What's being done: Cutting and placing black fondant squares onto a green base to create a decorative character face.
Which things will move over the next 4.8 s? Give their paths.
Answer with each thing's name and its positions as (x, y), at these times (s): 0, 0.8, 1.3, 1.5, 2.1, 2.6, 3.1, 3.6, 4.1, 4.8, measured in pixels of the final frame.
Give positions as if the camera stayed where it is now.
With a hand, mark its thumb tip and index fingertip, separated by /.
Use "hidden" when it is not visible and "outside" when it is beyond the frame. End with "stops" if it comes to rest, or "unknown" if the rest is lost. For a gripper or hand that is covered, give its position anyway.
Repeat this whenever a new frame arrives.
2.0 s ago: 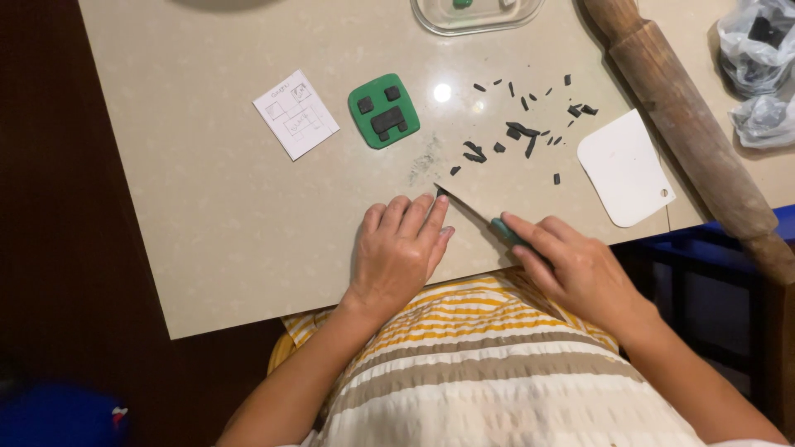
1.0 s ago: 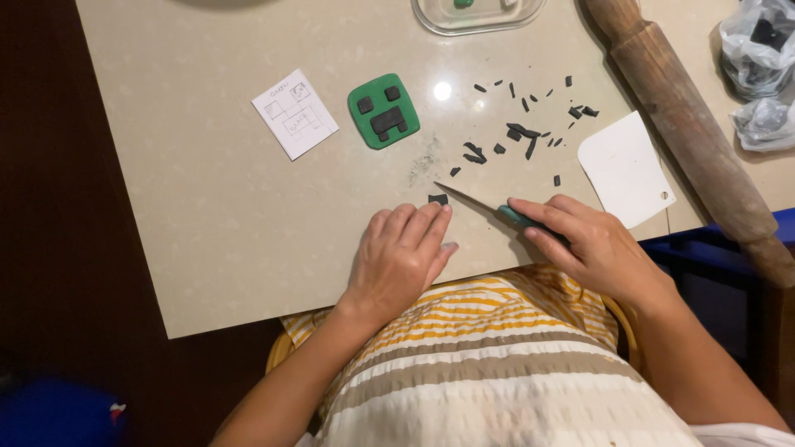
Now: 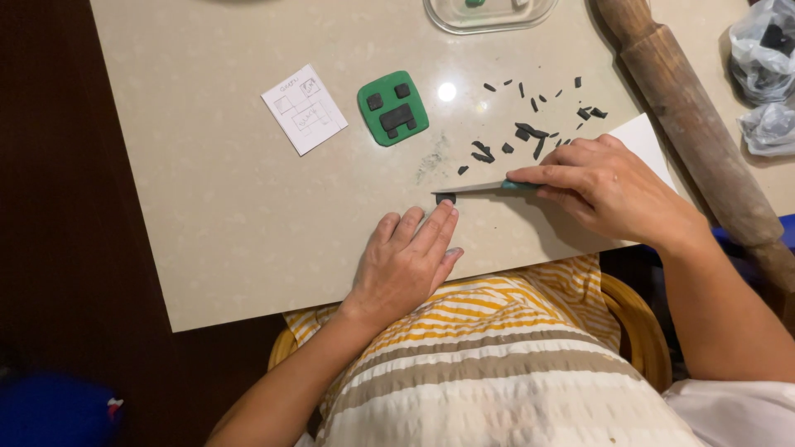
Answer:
green-handled knife: (506, 185) (520, 219) (568, 208) (550, 230) (553, 214) (524, 219) (588, 182) (592, 168) (612, 171) (612, 171)
black fondant rectangle: (446, 199) (454, 200) (454, 198) (455, 204) (457, 208) (469, 192) (468, 199) (478, 191) (487, 183) (472, 165)
left hand: (456, 253)/(450, 212) (451, 229)/(446, 206) (459, 258)/(459, 195) (449, 246)/(456, 187) (426, 235)/(453, 201) (459, 216)/(460, 195) (455, 208)/(468, 184) (465, 219)/(458, 207) (483, 197)/(476, 178) (464, 180)/(469, 150)
right hand: (543, 198)/(518, 177) (546, 247)/(537, 212) (599, 238)/(593, 204) (589, 249)/(573, 221) (587, 230)/(579, 202) (544, 252)/(547, 220) (601, 214)/(614, 191) (597, 199)/(619, 171) (506, 191)/(502, 161) (495, 164)/(493, 134)

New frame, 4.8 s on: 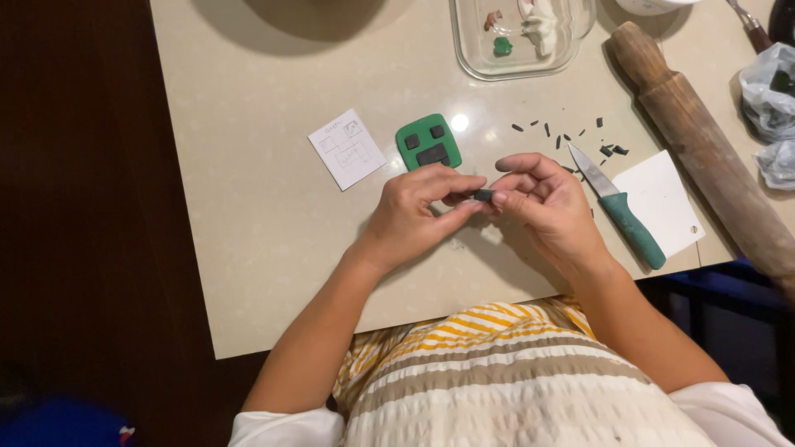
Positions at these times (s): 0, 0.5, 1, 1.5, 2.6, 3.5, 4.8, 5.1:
green-handled knife: (612, 202) (612, 202) (612, 202) (612, 202) (612, 202) hidden (506, 137) (481, 126)
black fondant rectangle: (484, 195) (485, 197) (500, 197) (498, 200) (429, 200) (407, 227) stops
left hand: (477, 209)/(482, 181) (476, 210)/(480, 187) (479, 207)/(482, 186) (482, 212)/(483, 177) (358, 173)/(345, 153) (401, 240)/(396, 217) (394, 188)/(393, 167) (397, 177)/(394, 161)
right hand: (505, 194)/(503, 167) (496, 209)/(492, 181) (497, 211)/(500, 188) (495, 213)/(495, 193) (447, 211)/(437, 189) (516, 206)/(517, 178) (535, 143)/(529, 127) (495, 131)/(499, 113)

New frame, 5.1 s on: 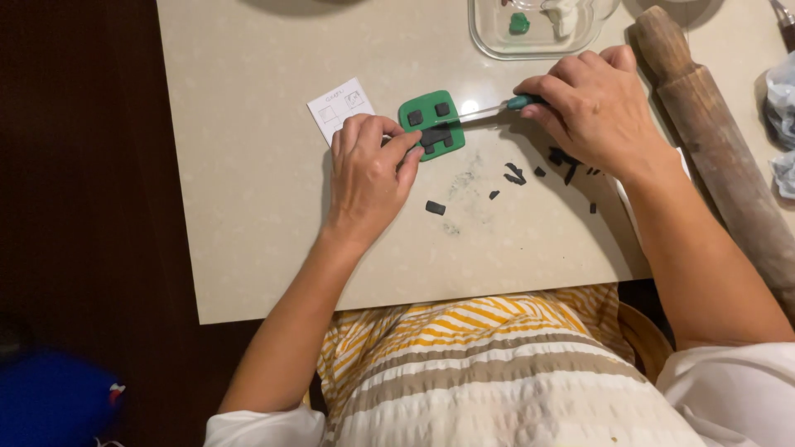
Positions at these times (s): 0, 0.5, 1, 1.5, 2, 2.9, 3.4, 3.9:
green-handled knife: (511, 106) (499, 100) (494, 100) (488, 105) (512, 93) (620, 119) (603, 122) (610, 121)
left hand: (417, 155)/(416, 137) (424, 163)/(420, 140) (450, 185)/(434, 138) (452, 188)/(434, 140) (424, 169)/(415, 137) (400, 80)/(385, 7) (430, 124)/(424, 81) unknown
right hand: (524, 112)/(530, 93) (516, 105)/(523, 89) (510, 106)/(517, 89) (504, 111)/(509, 93) (529, 102)/(535, 80) (634, 128)/(645, 115) (620, 131)/(631, 118) (627, 130)/(643, 113)

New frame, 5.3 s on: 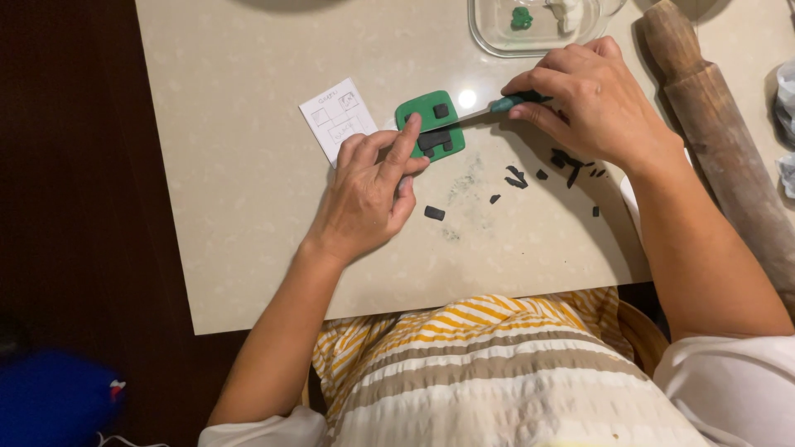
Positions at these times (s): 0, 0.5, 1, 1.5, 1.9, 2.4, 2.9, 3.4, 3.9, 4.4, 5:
green-handled knife: (493, 108) (492, 110) (511, 159) (475, 179) (464, 195) (483, 177) (478, 177) (470, 179) (496, 163) (562, 129) (589, 112)
left hand: (403, 181)/(412, 111) (404, 179)/(402, 112) (434, 169)/(413, 97) (428, 168)/(404, 95) (403, 172)/(390, 98) (406, 170)/(389, 94) (409, 171)/(392, 95) (409, 171)/(390, 95) (410, 171)/(390, 97) (417, 170)/(392, 97) (432, 165)/(410, 94)
right hand: (515, 118)/(517, 93) (514, 120)/(514, 93) (495, 155)/(499, 136) (467, 161)/(454, 148) (464, 174)/(445, 161) (466, 159)/(469, 144) (462, 159)/(467, 140) (454, 159)/(459, 144) (473, 153)/(484, 128) (561, 151)/(565, 114) (478, 154)/(483, 135)

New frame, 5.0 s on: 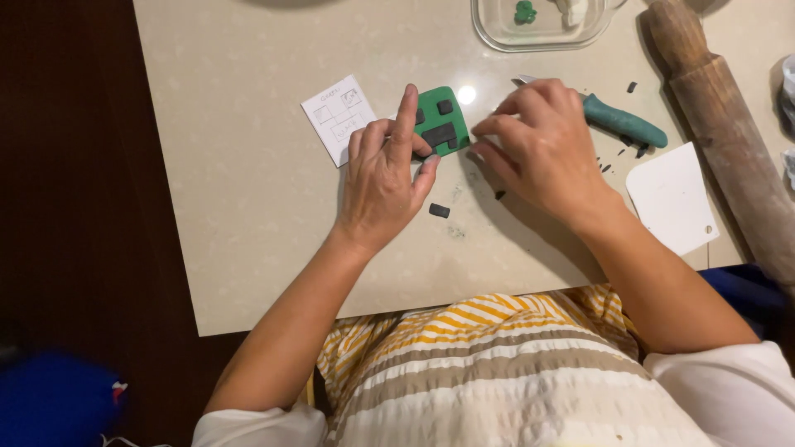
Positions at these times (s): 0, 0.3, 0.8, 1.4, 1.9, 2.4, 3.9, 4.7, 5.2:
green-handled knife: (586, 108) (586, 108) (586, 108) (586, 108) (586, 108) (586, 108) (597, 102) (537, 234) (537, 238)
small black fondant square: (452, 144) (452, 144) (452, 144) (452, 144) (452, 138) (464, 138) (464, 138) (484, 194) (482, 195)
left hand: (431, 160)/(409, 89) (434, 161)/(405, 86) (426, 162)/(402, 88) (430, 160)/(409, 86) (457, 215)/(468, 180) (422, 167)/(420, 127) (467, 203)/(473, 175) (482, 240)/(482, 201) (481, 238)/(479, 201)
right hand: (477, 150)/(482, 130) (487, 166)/(494, 145) (685, 372)/(661, 349) (511, 192)/(514, 173) (454, 147)/(469, 134) (503, 154)/(511, 138) (613, 138)/(627, 108) (542, 264)/(543, 226) (541, 270)/(541, 230)

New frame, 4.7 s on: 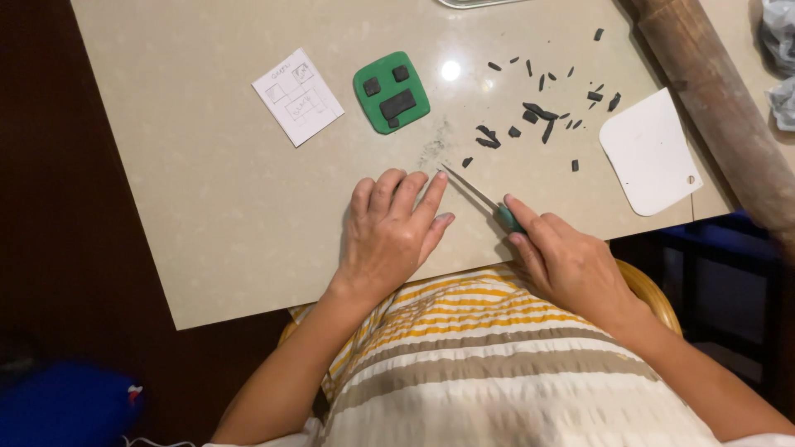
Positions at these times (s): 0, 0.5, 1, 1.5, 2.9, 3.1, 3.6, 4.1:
green-handled knife: (499, 210) (500, 214) (501, 210) (541, 204) (537, 224) (530, 231) (524, 231) (525, 235)
small black fondant square: (393, 123) (393, 123) (393, 123) (393, 123) (393, 123) (393, 123) (393, 123) (454, 208)
left hand: (448, 221)/(443, 180) (448, 218)/(441, 181) (447, 217)/(441, 180) (412, 178)/(407, 148) (450, 221)/(453, 178) (438, 232)/(440, 199) (436, 243)/(442, 224) (439, 250)/(451, 232)
right hand: (514, 240)/(510, 200) (514, 245)/(509, 204) (517, 241)/(511, 203) (555, 236)/(549, 198) (559, 248)/(555, 214) (555, 255)/(548, 221) (549, 256)/(540, 223) (548, 259)/(539, 227)

